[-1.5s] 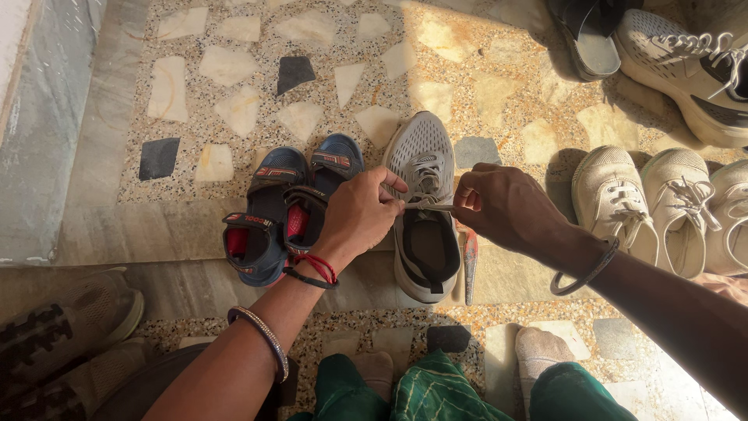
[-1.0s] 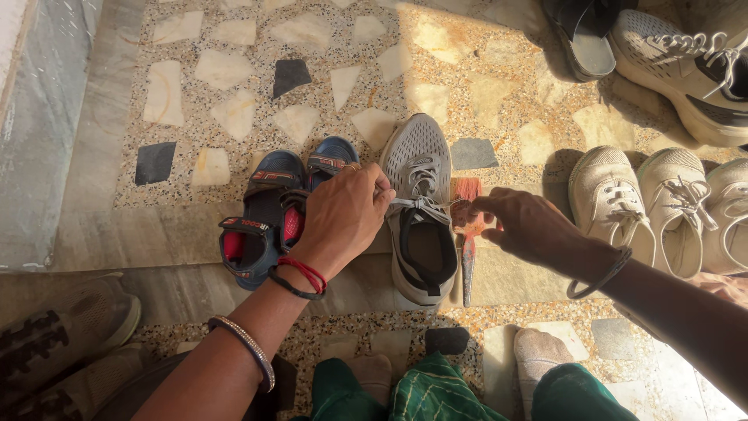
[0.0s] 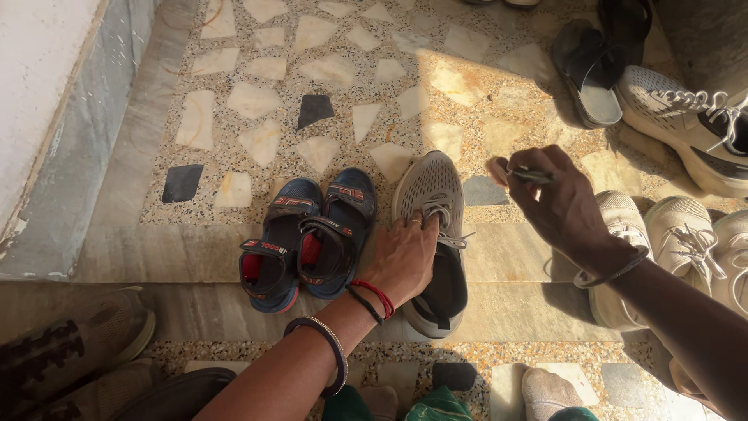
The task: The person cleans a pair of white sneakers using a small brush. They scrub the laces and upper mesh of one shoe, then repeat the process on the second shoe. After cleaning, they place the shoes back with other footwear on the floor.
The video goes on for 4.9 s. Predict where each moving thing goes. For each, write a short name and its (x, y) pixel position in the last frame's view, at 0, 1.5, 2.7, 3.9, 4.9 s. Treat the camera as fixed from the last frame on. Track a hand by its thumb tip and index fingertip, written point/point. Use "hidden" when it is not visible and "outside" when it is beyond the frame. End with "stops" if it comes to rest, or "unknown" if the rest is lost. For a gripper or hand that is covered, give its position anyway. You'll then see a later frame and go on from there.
white-grey mesh sneaker: (435, 240) (421, 216) (431, 184) (460, 57) (437, 82)
small black-handled paintbrush: (518, 173) (500, 162) (589, 161) outside hidden
left hand: (425, 248)/(430, 214) (380, 218)/(387, 183) (433, 175)/(444, 152) outside outside/(414, 23)
right hand: (508, 182)/(511, 165) (505, 153)/(498, 151) (567, 162)/(558, 158) (664, 38)/(643, 25) (574, 124)/(565, 106)

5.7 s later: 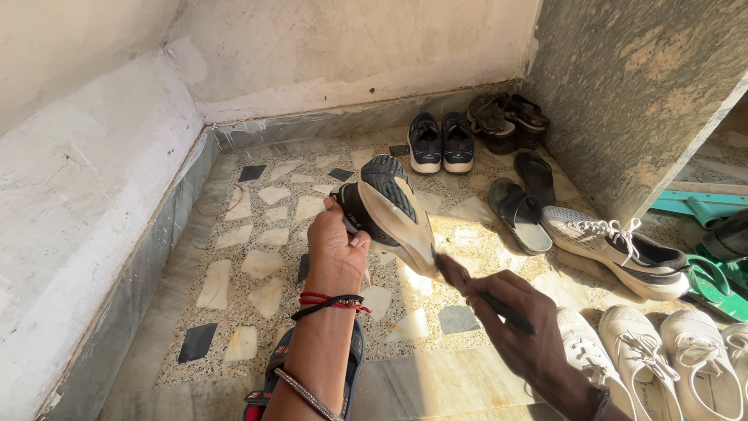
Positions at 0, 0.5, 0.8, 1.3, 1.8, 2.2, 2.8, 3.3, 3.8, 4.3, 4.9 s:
white-grey mesh sneaker: (389, 215) (383, 230) (384, 233) (398, 262) (408, 268) (411, 337) (403, 330) stops
white-grey mesh sneaker: (615, 251) (615, 251) (615, 251) (615, 251) (615, 251) (615, 251) (615, 251) (614, 237) (622, 227) (562, 297) (502, 304)
small black-handled paintbrush: (479, 292) (487, 250) (519, 242) (526, 231) (566, 252) (570, 270) (624, 262) (737, 319) (679, 287) (503, 269) (532, 231)
left hand: (336, 200)/(340, 200) (330, 199)/(339, 208) (336, 185)/(351, 206) (347, 186)/(365, 231) (421, 232)/(401, 268) (434, 325)/(421, 320) (540, 282)/(547, 239) (591, 286)/(599, 241) (589, 260)/(596, 221) (473, 270)/(489, 252) (470, 355)/(462, 331)
right hand: (474, 295)/(470, 287) (483, 260)/(474, 254) (511, 250)/(504, 242) (526, 232)/(518, 225) (553, 251)/(549, 249) (560, 266)/(554, 266) (574, 251)/(581, 264) (664, 270)/(654, 251) (623, 238)/(635, 243) (491, 288)/(503, 275) (541, 217)/(522, 225)

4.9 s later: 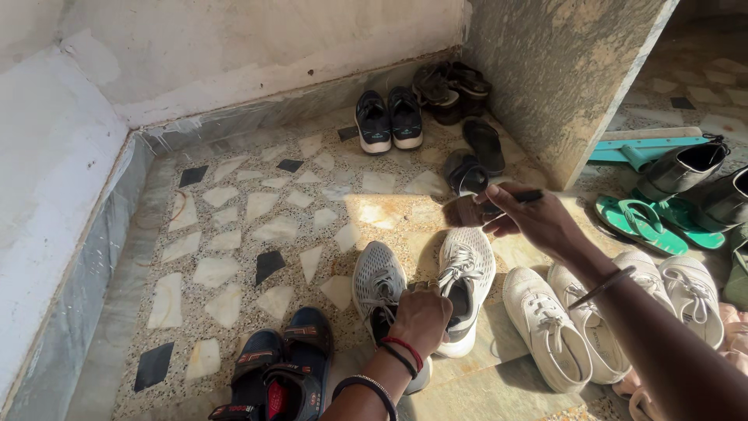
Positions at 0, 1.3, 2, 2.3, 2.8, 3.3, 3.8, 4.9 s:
white-grey mesh sneaker: (463, 288) (423, 323) (417, 326) (417, 326) (420, 328) (421, 331) (420, 331) (411, 333)
small black-handled paintbrush: (491, 205) (452, 249) (444, 256) (444, 246) (444, 259) (451, 258) (460, 249) (460, 249)
left hand: (446, 337)/(436, 314) (417, 327)/(411, 319) (419, 330)/(411, 314) (419, 329)/(410, 317) (414, 325)/(409, 321) (420, 331)/(410, 321) (416, 328)/(409, 322) (415, 327)/(408, 317)
right hand: (497, 189)/(481, 199) (450, 254)/(446, 247) (444, 264)/(441, 259) (442, 254)/(439, 252) (444, 260)/(441, 257) (450, 259)/(444, 257) (459, 254)/(454, 251) (456, 256)/(455, 253)

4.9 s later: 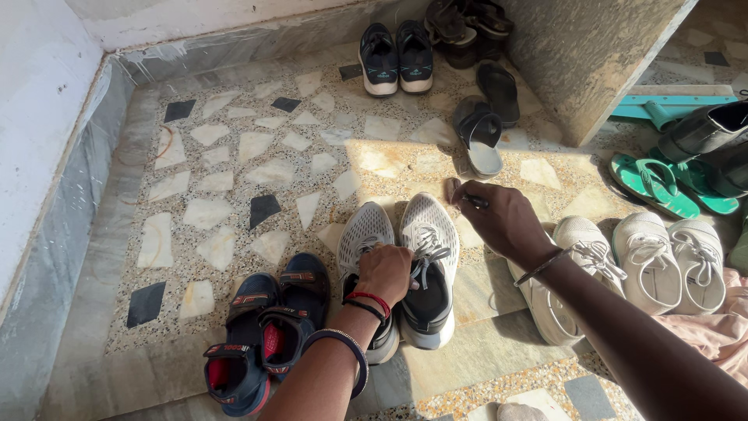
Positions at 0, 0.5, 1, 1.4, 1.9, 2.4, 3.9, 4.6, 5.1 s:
small black-handled paintbrush: (465, 196) (481, 238) (495, 215) (484, 208) (479, 222) (482, 213) (440, 195) (459, 197) (475, 216)
left hand: (410, 275)/(404, 265) (413, 284)/(425, 218) (411, 268)/(429, 257) (410, 267)/(426, 257) (412, 266)/(428, 253) (428, 264)/(424, 257) (431, 267)/(428, 258) (430, 265)/(420, 266) (430, 265)/(420, 267)
right hand: (460, 204)/(459, 201) (480, 222)/(479, 234) (496, 216)/(486, 218) (485, 203)/(476, 205) (485, 216)/(474, 212) (473, 213)/(468, 211) (432, 190)/(427, 193) (455, 196)/(451, 198) (471, 200)/(474, 175)

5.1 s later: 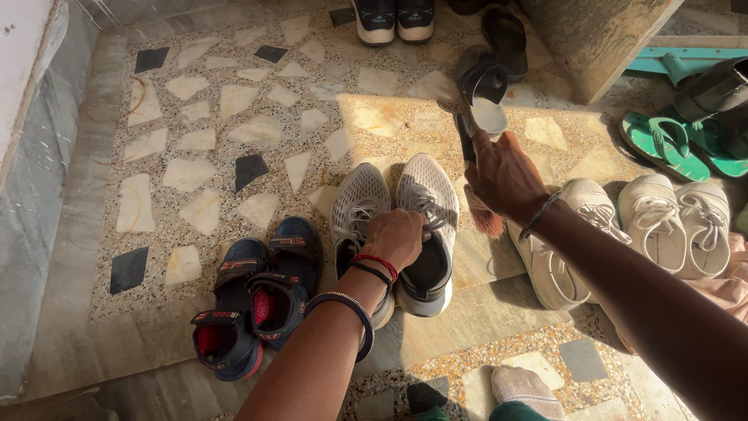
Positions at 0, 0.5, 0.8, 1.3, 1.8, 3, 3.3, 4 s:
small black-handled paintbrush: (477, 181) (499, 203) (500, 203) (483, 157) (454, 163) (442, 128) (429, 165) (442, 143)
right hand: (473, 164)/(477, 136) (468, 201)/(475, 202) (466, 200)/(472, 201) (470, 153)/(480, 152) (446, 152)/(455, 151) (437, 118)/(437, 121) (428, 156)/(435, 166) (437, 133)/(436, 138)

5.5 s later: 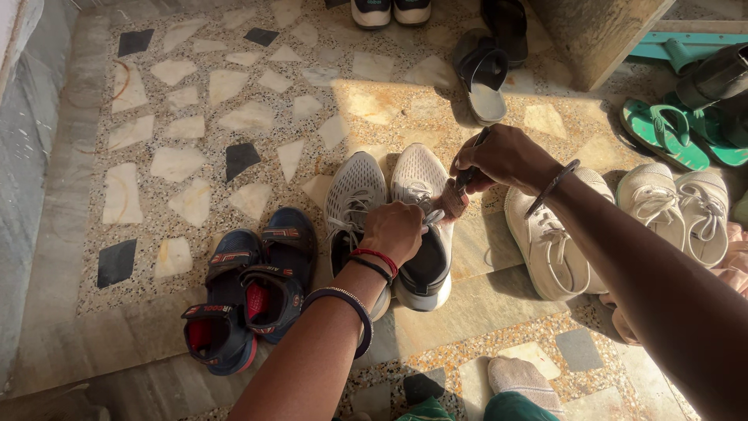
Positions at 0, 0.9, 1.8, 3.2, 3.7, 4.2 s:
small black-handled paintbrush: (463, 178) (455, 176) (459, 160) (446, 173) (449, 181) (454, 156)
right hand: (459, 157)/(458, 166) (447, 182)/(455, 185) (444, 160)/(445, 156) (439, 178)/(437, 175) (444, 177)/(441, 178) (444, 166)/(444, 170)

